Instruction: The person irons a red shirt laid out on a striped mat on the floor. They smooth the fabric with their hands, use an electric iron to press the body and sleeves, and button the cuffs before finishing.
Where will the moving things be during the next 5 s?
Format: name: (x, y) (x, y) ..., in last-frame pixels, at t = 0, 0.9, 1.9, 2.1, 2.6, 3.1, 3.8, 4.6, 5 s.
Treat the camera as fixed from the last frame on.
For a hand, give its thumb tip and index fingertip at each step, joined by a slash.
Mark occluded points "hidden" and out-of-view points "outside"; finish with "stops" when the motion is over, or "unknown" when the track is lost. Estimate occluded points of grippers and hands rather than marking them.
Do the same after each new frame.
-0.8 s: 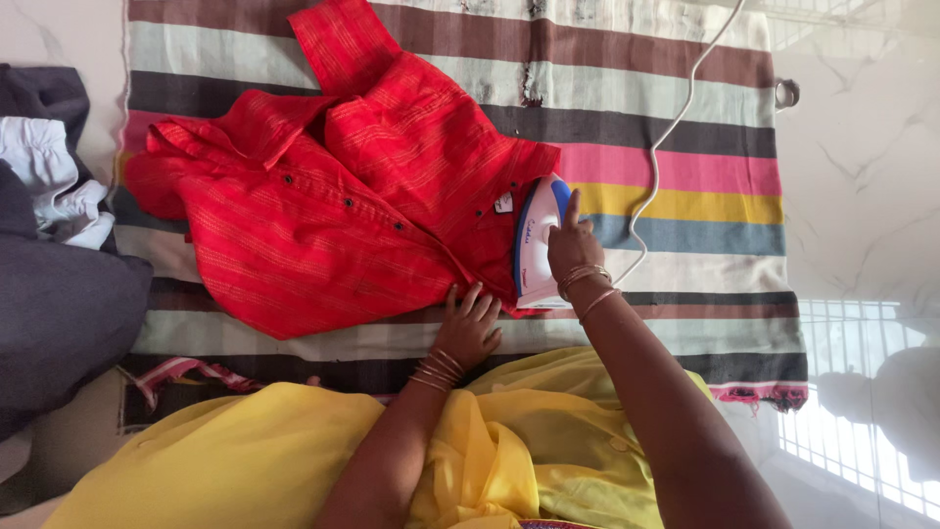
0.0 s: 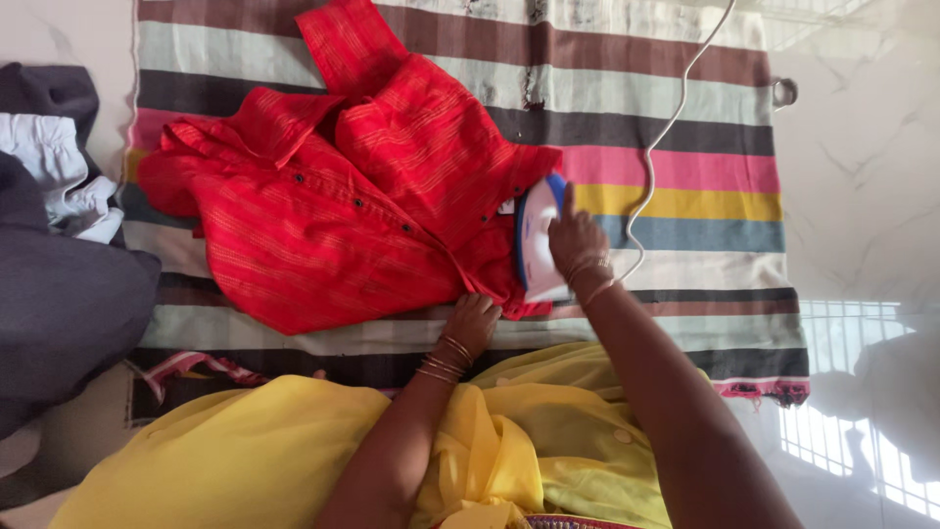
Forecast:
red shirt: (357, 194) (352, 186) (343, 185) (331, 191) (318, 161) (314, 155) (336, 176) (338, 170) (342, 171)
blue and white electric iron: (543, 240) (553, 211) (561, 199) (562, 219) (552, 175) (554, 151) (554, 193) (550, 179) (566, 250)
left hand: (494, 320)/(495, 314) (513, 311)/(515, 303) (515, 288)/(511, 291) (500, 241)/(495, 238) (484, 124)/(512, 98) (484, 120)/(506, 92) (489, 309)/(486, 259) (478, 296)/(478, 260) (480, 293)/(479, 258)
right hand: (552, 220)/(574, 183) (564, 207)/(557, 167) (569, 198)/(560, 156) (575, 215)/(566, 172) (568, 184)/(564, 138) (568, 154)/(570, 105) (565, 191)/(570, 145) (559, 174)/(561, 131) (577, 245)/(572, 203)

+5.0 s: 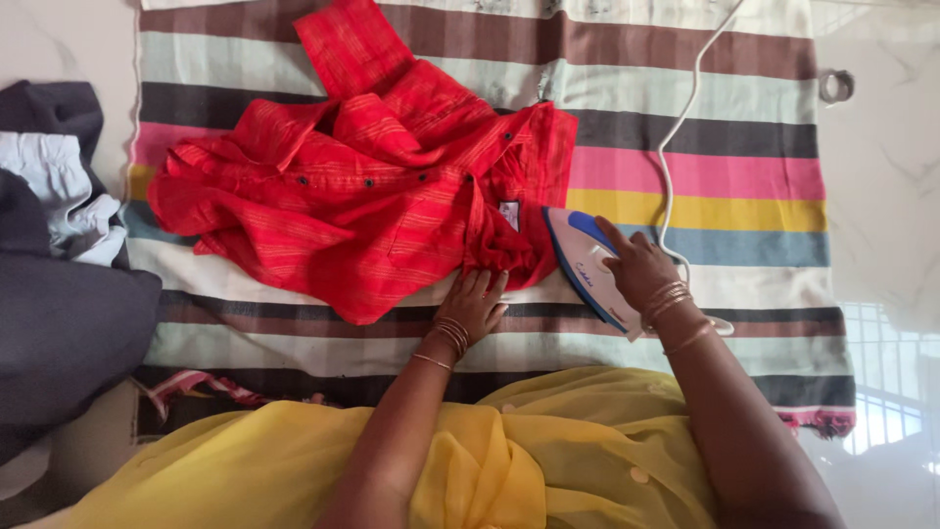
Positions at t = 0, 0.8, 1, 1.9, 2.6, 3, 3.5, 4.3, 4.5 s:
red shirt: (367, 184) (370, 181) (365, 188) (384, 189) (393, 196) (397, 197) (387, 199) (395, 216) (379, 225)
blue and white electric iron: (595, 267) (664, 257) (692, 281) (902, 258) (830, 242) (866, 180) (910, 157) (834, 396) (855, 420)
left hand: (503, 309)/(503, 273) (497, 309)/(518, 279) (498, 302)/(519, 271) (555, 318)/(559, 292) (481, 223)/(469, 217) (446, 241)/(434, 258) (446, 281)/(437, 284) (429, 279)/(421, 281) (388, 269)/(379, 266)
right hand: (607, 263)/(602, 219) (588, 229)/(584, 186) (592, 244)/(587, 199) (603, 242)/(603, 193) (602, 236)/(599, 190) (664, 202)/(689, 179) (658, 208)/(689, 182) (654, 273)/(678, 248) (664, 287)/(682, 267)

